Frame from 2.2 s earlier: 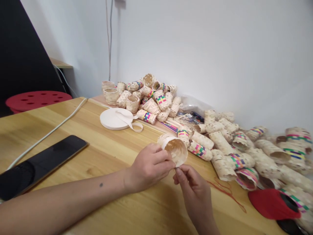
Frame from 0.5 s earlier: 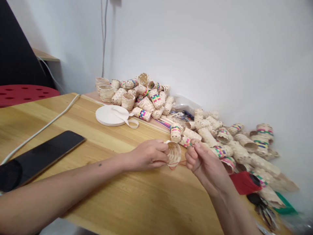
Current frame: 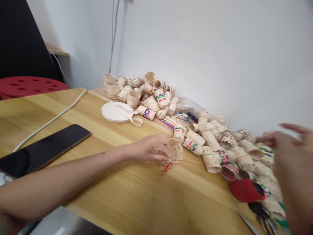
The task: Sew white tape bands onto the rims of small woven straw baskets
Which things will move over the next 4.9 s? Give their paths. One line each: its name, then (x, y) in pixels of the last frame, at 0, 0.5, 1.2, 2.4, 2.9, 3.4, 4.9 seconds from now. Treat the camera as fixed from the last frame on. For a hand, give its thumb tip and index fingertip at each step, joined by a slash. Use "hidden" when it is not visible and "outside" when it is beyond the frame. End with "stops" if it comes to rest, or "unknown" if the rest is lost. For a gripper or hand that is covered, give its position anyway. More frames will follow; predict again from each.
small woven straw basket with white tape rim: (172, 151) (165, 156) (191, 140) (229, 163) (185, 168) (174, 170) (166, 169)
needle with red thread: (168, 167) (168, 163) (171, 146) (152, 116) (95, 107) (95, 107) (187, 163)
left hand: (169, 160)/(170, 162) (169, 151)/(174, 151) (169, 143)/(164, 148) (99, 77)/(89, 80) (197, 173)/(206, 153) (177, 167)/(174, 163) (172, 162)/(169, 164)
right hand: (274, 133)/(260, 128) (179, 158)/(176, 159) (194, 148)/(193, 149) (237, 168)/(233, 170) (201, 170)/(199, 175) (185, 170)/(182, 173) (232, 131)/(228, 133)

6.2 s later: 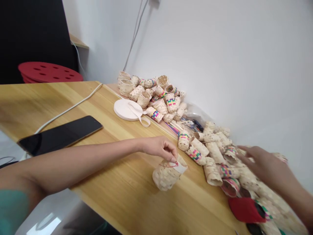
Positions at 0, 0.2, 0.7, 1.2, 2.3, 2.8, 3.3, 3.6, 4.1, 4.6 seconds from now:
small woven straw basket with white tape rim: (169, 173) (171, 163) (167, 168) (172, 160) (170, 165) (169, 168) (170, 163) (173, 159) (183, 154) (183, 155)
needle with red thread: (188, 166) (183, 161) (174, 156) (180, 165) hidden (180, 168) (193, 166) (192, 160) (189, 163) (179, 167)
left hand: (178, 165)/(175, 164) (179, 153)/(175, 152) (176, 155)/(176, 155) (177, 153)/(174, 153) (177, 164)/(175, 166) (177, 165)/(176, 167) (176, 163)/(175, 166) (176, 160)/(177, 164) (178, 162)/(175, 166) (178, 164)/(175, 168)
right hand: (229, 154)/(229, 151) (193, 168)/(189, 162) (176, 161)/(174, 165) (190, 190)/(186, 193) unknown

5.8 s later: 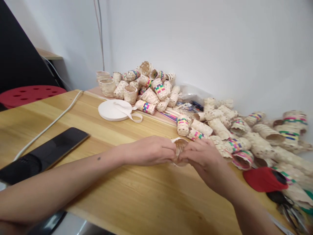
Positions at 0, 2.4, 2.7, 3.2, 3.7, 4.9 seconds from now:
small woven straw basket with white tape rim: (180, 151) (155, 120) (155, 115) (157, 118) (160, 122) (147, 109)
plain woven straw basket: hidden (193, 174) (191, 170) (208, 219) (226, 128) (230, 176)
needle with red thread: hidden (188, 155) (176, 138) (184, 172) (205, 149) (222, 163)
left hand: (173, 160)/(174, 164) (155, 119)/(155, 121) (155, 117)/(154, 119) (155, 120)/(155, 122) (160, 126)/(160, 129) (146, 110)/(147, 111)
right hand: (185, 154)/(179, 164) (232, 191)/(232, 186) (198, 177)/(200, 162) outside/(208, 207) (226, 165)/(219, 157) (229, 176)/(237, 173)

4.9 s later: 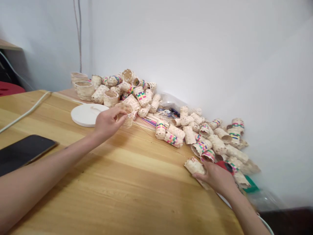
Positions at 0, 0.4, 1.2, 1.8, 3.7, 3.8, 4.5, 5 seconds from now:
small woven straw basket with white tape rim: (126, 116) (141, 127) stops
plain woven straw basket: (197, 170) (185, 158) (189, 158) (202, 133) stops
needle with red thread: (192, 161) (184, 154) (182, 169) (160, 148) (195, 154) (187, 159) (257, 156) (173, 170)
left hand: (126, 116)/(127, 117) (172, 160)/(181, 147) (162, 195)/(157, 199) (163, 135)/(166, 134) (213, 153)/(224, 134) (217, 142)/(222, 130) (163, 147)/(159, 150) (156, 150)/(155, 155)
right hand: (196, 171)/(202, 168) (184, 169)/(193, 159) (187, 167)/(198, 161) (236, 128)/(228, 126) (221, 118)/(212, 119) (215, 115)/(207, 116) unknown

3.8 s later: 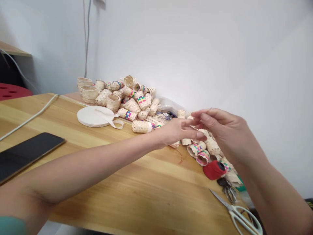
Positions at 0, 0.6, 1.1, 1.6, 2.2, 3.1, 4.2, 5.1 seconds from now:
needle with red thread: (180, 151) (236, 149) (170, 165) (161, 154) (165, 152) (153, 151) (151, 150) (151, 149)
left hand: (204, 137)/(209, 128) (160, 143)/(157, 147) (154, 147)/(153, 152) (150, 146)/(148, 150) (151, 149)/(149, 153) (150, 141)/(150, 146) (152, 144)/(153, 150) (148, 148)/(157, 142)

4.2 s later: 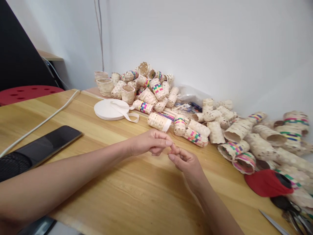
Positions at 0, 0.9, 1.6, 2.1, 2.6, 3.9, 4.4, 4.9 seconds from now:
small woven straw basket with white tape rim: (159, 122) (159, 122) (159, 122) (163, 123) (162, 122) (138, 113) (151, 126) (153, 135)
needle with red thread: (171, 149) (171, 148) (179, 148) (181, 147) (185, 146) hidden hidden (185, 156)
left hand: (174, 144)/(174, 151) (167, 146)/(179, 140) (168, 138)/(172, 138) (163, 130)/(173, 120) (164, 141)/(169, 106) (141, 120)/(136, 101) (147, 138)/(145, 106) (151, 147)/(153, 116)
right hand: (168, 154)/(169, 157) (176, 155)/(174, 158) (189, 157)/(190, 163) unknown

